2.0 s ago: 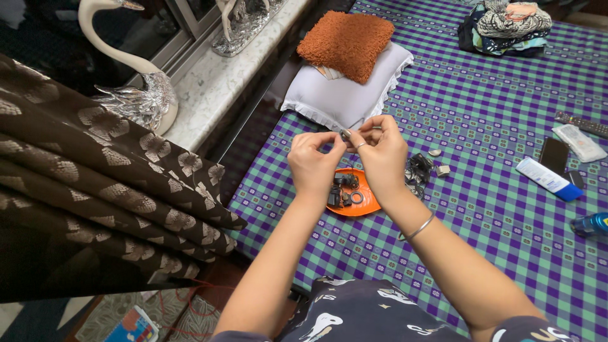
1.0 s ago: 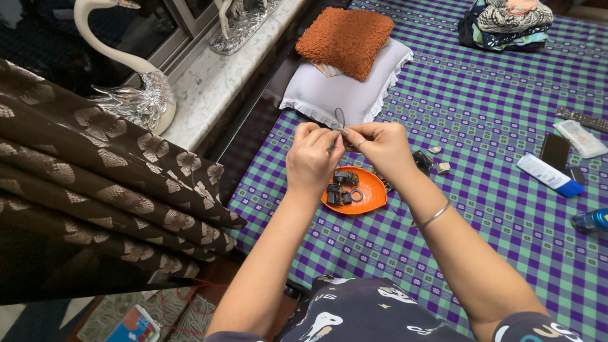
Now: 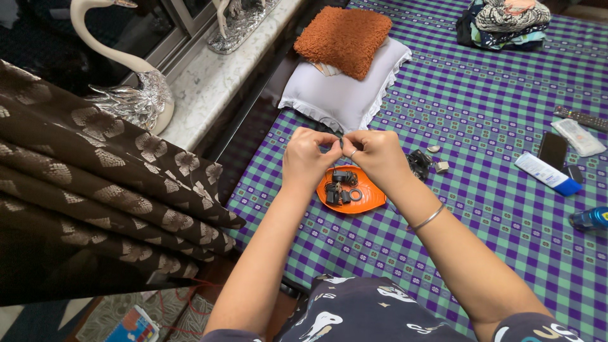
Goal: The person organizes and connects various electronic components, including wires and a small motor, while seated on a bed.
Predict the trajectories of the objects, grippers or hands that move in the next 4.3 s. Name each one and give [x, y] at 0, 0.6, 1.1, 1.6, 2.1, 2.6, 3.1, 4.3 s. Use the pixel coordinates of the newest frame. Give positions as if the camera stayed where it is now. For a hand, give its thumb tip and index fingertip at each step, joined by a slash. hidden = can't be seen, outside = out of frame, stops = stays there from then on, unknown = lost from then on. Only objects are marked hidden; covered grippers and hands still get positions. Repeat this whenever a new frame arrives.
black charger with thin cable: [340, 141] [341, 146] [318, 131] [340, 146] [340, 134] [346, 134] [343, 134] [347, 150]
left hand: [338, 143]/[333, 141] [338, 145]/[332, 142] [307, 127]/[305, 125] [337, 149]/[337, 147] [330, 140]/[332, 137] [337, 137]/[336, 135] [334, 133]/[330, 124] [339, 149]/[339, 147]
right hand: [344, 144]/[343, 139] [345, 146]/[344, 142] [367, 126]/[359, 124] [346, 148]/[344, 140] [361, 139]/[358, 135] [362, 136]/[358, 130] [357, 141]/[354, 134] [352, 153]/[349, 148]

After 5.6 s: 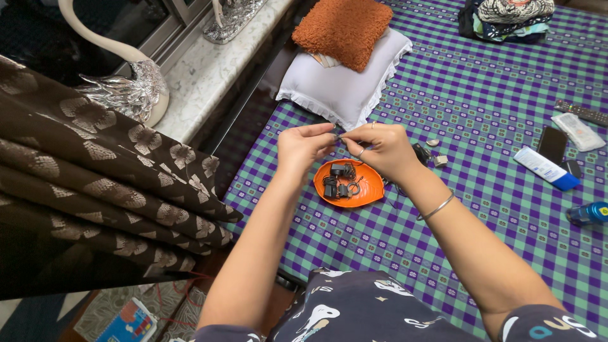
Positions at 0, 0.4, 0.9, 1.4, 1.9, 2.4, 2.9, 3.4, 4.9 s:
black charger with thin cable: [338, 137] [335, 138] [347, 131] [351, 135] [351, 134] [348, 131] [346, 136] [348, 135] [349, 144]
left hand: [333, 136]/[332, 124] [330, 136]/[332, 129] [341, 137]/[344, 127] [341, 137]/[342, 133] [343, 136]/[342, 132] [342, 136]/[342, 132] [341, 138]/[339, 135] [346, 141]/[345, 138] [346, 144]/[342, 142]
right hand: [347, 140]/[344, 135] [342, 147]/[339, 142] [353, 137]/[349, 133] [363, 135]/[365, 131] [363, 134]/[363, 132] [357, 133]/[357, 130] [354, 137]/[353, 132] [355, 137]/[355, 130] [356, 148]/[354, 141]

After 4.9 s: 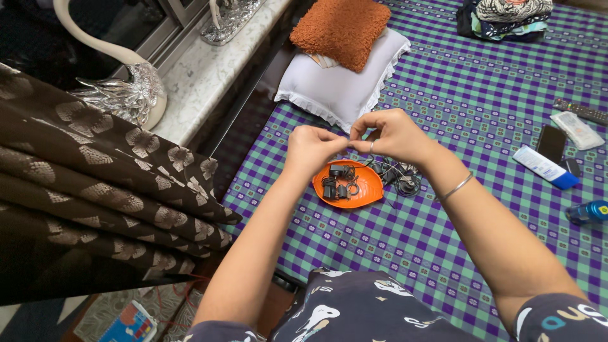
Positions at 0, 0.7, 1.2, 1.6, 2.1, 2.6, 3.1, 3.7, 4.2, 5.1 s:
left hand: [345, 143]/[340, 141] [344, 137]/[346, 125] [341, 149]/[343, 137] [341, 149]/[340, 137] [339, 144]/[336, 132] [339, 146]/[340, 136] [340, 142]/[337, 130] [342, 138]/[330, 117] [337, 141]/[322, 113] [336, 141]/[319, 117]

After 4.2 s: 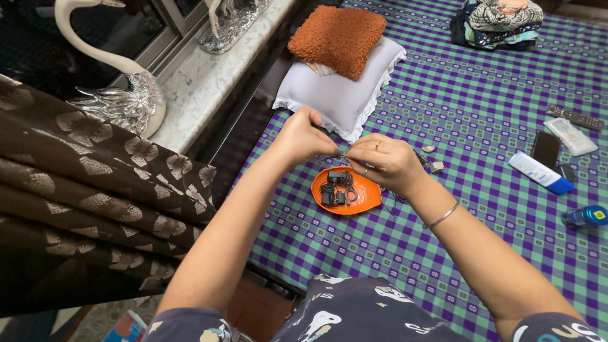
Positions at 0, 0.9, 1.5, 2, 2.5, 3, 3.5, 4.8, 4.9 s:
black charger with thin cable: [343, 155] [343, 155] [347, 157] [345, 148] [342, 141] [336, 157] [316, 134] [304, 168] [304, 169]
left hand: [335, 150]/[320, 123] [334, 150]/[317, 127] [341, 152]/[321, 137] [335, 139]/[328, 140] [331, 135]/[325, 134] [330, 154]/[327, 148] [246, 108]/[249, 127] [213, 77]/[224, 64] [267, 59]/[280, 43]
right hand: [350, 161]/[350, 155] [350, 158]/[350, 154] [352, 163]/[352, 157] [352, 154]/[353, 151] [349, 149]/[350, 144] [343, 167]/[342, 163] [366, 160]/[366, 152] [391, 91]/[382, 73] [344, 115]/[334, 78]

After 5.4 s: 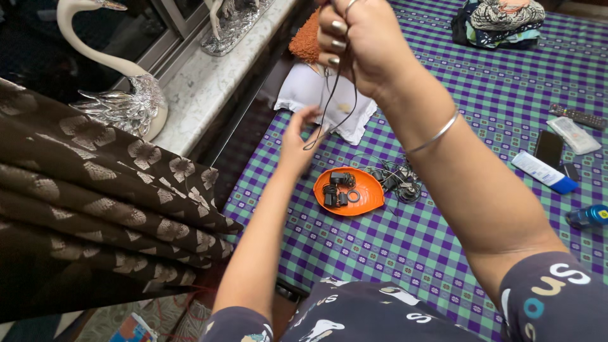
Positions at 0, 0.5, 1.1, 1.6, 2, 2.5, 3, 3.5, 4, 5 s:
black charger with thin cable: [331, 114] [287, 171] [285, 170] [331, 156] [316, 136] [351, 159] [316, 130] [349, 152] [349, 159] [326, 129]
left hand: [325, 129]/[317, 107] [289, 176]/[276, 166] [288, 177]/[278, 172] [321, 159]/[322, 146] [308, 137]/[301, 126] [339, 161]/[340, 148] [312, 133]/[304, 119] [337, 157]/[339, 141] [338, 161]/[337, 143] [320, 133]/[314, 120]
right hand: outside/[335, 15] [369, 9]/[358, 30] [365, 89]/[371, 78] [340, 161]/[328, 150] [326, 167]/[326, 159] [355, 140]/[354, 140] [335, 167]/[333, 162] [356, 144]/[351, 147] [357, 135]/[356, 134] [339, 162]/[330, 156]

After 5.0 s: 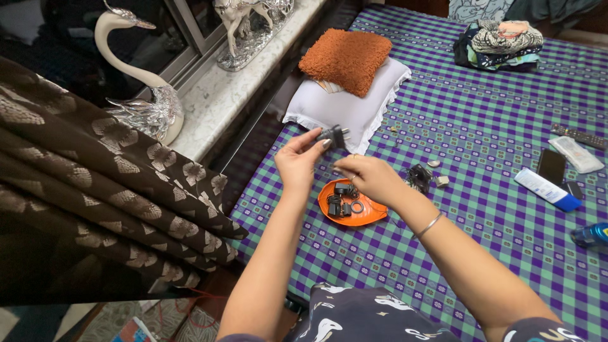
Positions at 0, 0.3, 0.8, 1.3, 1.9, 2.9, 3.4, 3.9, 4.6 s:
black charger with thin cable: [332, 138] [349, 157] [346, 149] [346, 141] [349, 146] [354, 163] [347, 147] [350, 146] [366, 166]
left hand: [326, 141]/[321, 129] [339, 161]/[339, 146] [337, 148]/[331, 134] [338, 144]/[332, 135] [337, 150]/[321, 147] [345, 161]/[326, 159] [337, 149]/[315, 150] [337, 148]/[315, 150] [354, 162]/[335, 156]
right hand: [344, 170]/[335, 164] [364, 128]/[362, 127] [356, 164]/[356, 160] [351, 177]/[347, 172] [363, 167]/[357, 164] [370, 156]/[369, 154] [357, 177]/[358, 172] [361, 172]/[356, 168] [366, 156]/[362, 160]

